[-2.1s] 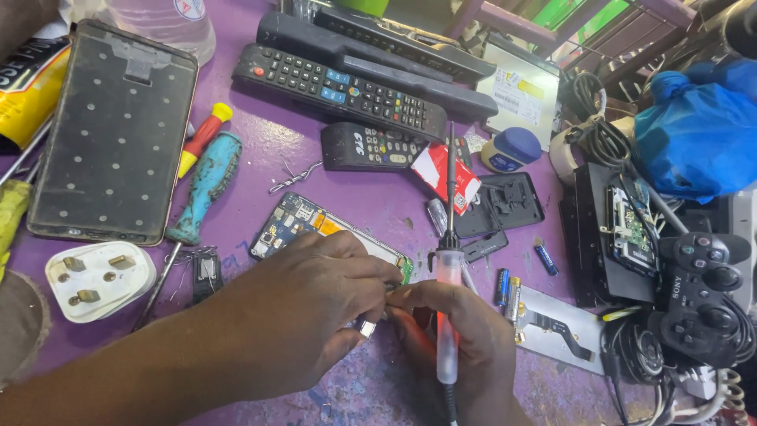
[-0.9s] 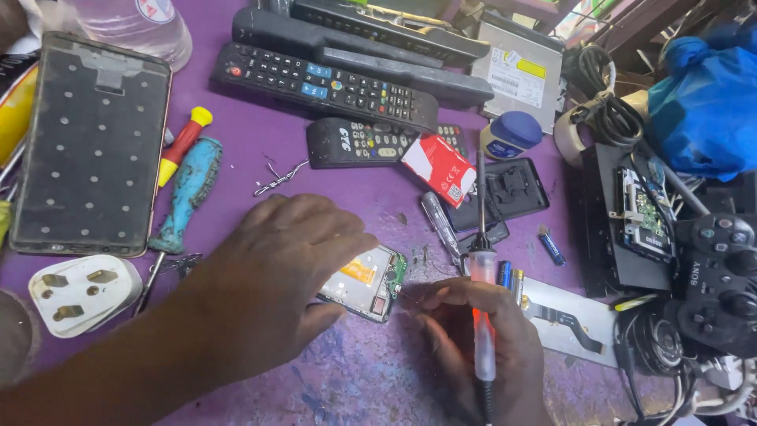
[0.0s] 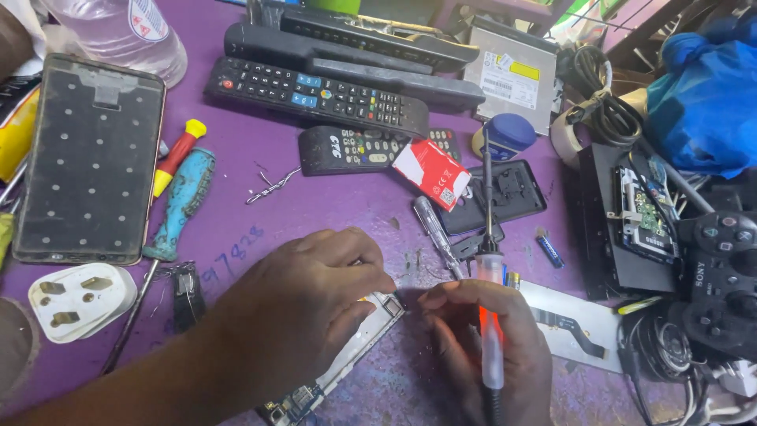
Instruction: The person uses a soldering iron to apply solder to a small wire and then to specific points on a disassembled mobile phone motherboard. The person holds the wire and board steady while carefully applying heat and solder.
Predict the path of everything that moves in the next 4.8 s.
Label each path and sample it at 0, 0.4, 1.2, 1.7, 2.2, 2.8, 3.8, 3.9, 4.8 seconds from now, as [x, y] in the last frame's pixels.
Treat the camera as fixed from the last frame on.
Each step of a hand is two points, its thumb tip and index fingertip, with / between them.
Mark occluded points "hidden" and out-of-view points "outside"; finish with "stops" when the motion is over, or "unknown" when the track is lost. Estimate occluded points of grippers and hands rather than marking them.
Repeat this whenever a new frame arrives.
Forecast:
soldering iron with translucent glowing handle: [490, 259] [473, 258] [457, 254] [454, 254] [451, 254] [486, 261] [542, 378] [538, 376] [532, 375]
disassembled phone with exposed motherboard: [325, 361] [331, 350] [325, 355] [320, 347] [319, 347] [323, 350] [329, 346] stops
left hand: [361, 305]/[391, 296] [399, 302]/[393, 310] [394, 306]/[383, 311] [390, 311]/[392, 308] [388, 312]/[391, 308] [386, 308]/[389, 312] [391, 310]/[379, 313] stops
right hand: [434, 316]/[446, 293] [405, 320]/[429, 292] [406, 311]/[420, 287] [409, 314]/[420, 290] [397, 322]/[414, 291] [445, 333]/[454, 289] [596, 382]/[568, 371] [584, 375]/[577, 409] [578, 379]/[565, 367]

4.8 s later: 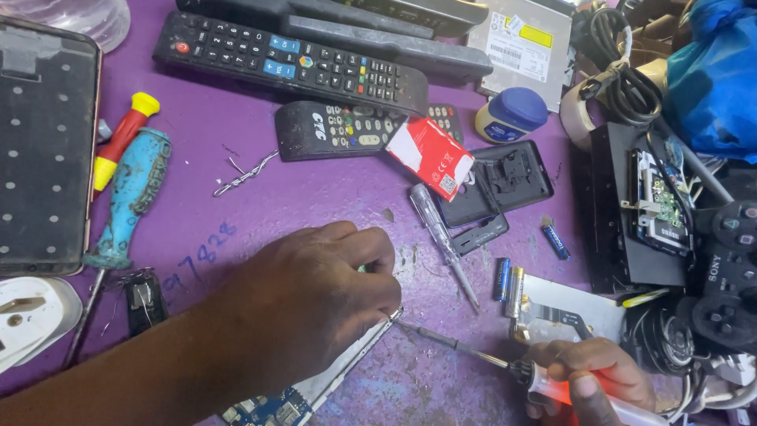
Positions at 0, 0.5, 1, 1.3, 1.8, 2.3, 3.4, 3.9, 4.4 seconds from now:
left hand: [382, 318]/[373, 317] [385, 315]/[365, 320] [383, 313]/[365, 320] [381, 311]/[362, 321] [383, 310]/[365, 320] [377, 306]/[364, 320] [365, 305]/[360, 323] stops
right hand: [582, 383]/[567, 369] [578, 379]/[562, 373] [586, 384]/[558, 377] [577, 385]/[559, 383] [576, 384]/[555, 373] [578, 383]/[555, 372] [572, 384]/[546, 382] [569, 384]/[547, 379] [578, 380]/[555, 420]

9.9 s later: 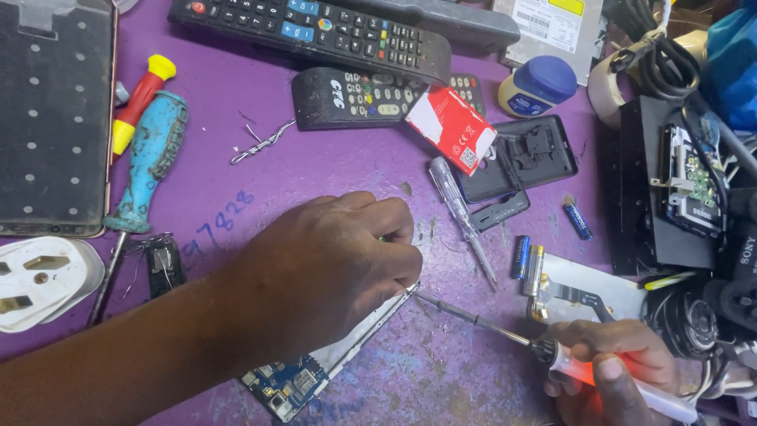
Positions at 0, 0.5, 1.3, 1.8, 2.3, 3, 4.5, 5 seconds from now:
right hand: [603, 360]/[580, 391] [604, 360]/[564, 394] [607, 365]/[589, 352] [608, 362]/[575, 390] [604, 364]/[578, 372] [609, 364]/[581, 386] [605, 362]/[573, 391] [602, 361]/[573, 396]

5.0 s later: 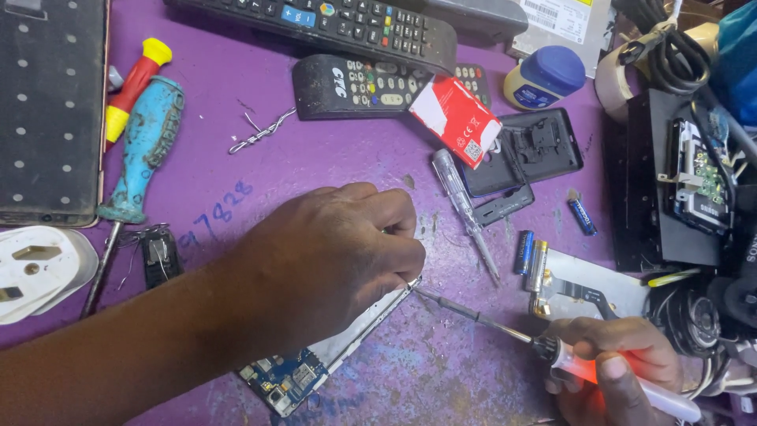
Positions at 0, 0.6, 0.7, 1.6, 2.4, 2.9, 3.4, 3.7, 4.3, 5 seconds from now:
soldering iron with translucent glowing handle: [556, 351] [558, 352] [559, 352] [559, 350] [556, 348] [565, 342] [570, 343] [576, 337] [571, 333] [574, 331]
left hand: [400, 282]/[389, 281] [399, 279]/[391, 282] [398, 278]/[388, 281] [399, 276]/[391, 281] [397, 273]/[388, 283] [397, 274]/[394, 276] [395, 236]/[426, 237] [401, 257]/[409, 241] [408, 258]/[419, 247] [407, 266]/[428, 237]
right hand: [608, 359]/[576, 393] [610, 359]/[572, 391] [614, 361]/[579, 396] [614, 359]/[580, 394] [614, 357]/[581, 352] [622, 352]/[590, 339] [626, 352]/[600, 343] [632, 348]/[603, 339] [628, 342]/[597, 329] [626, 340]/[603, 333]

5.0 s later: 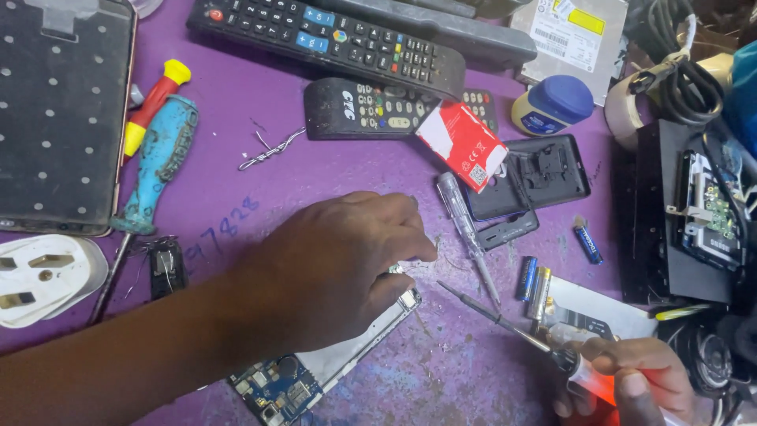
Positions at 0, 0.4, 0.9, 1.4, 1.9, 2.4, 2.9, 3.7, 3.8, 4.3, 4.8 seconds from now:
soldering iron with translucent glowing handle: [575, 364] [575, 364] [580, 371] [575, 373] [565, 377] [560, 372] [562, 371] [561, 371] [561, 371] [569, 372] [566, 369]
left hand: [406, 289]/[428, 261] [407, 284]/[410, 284] [406, 289]/[407, 300] [405, 291]/[406, 297] [397, 293]/[402, 302] [393, 290]/[401, 301] [391, 289]/[395, 301] [396, 286]/[399, 300] [397, 286]/[399, 297] [400, 284]/[396, 302] [397, 288]/[408, 289]

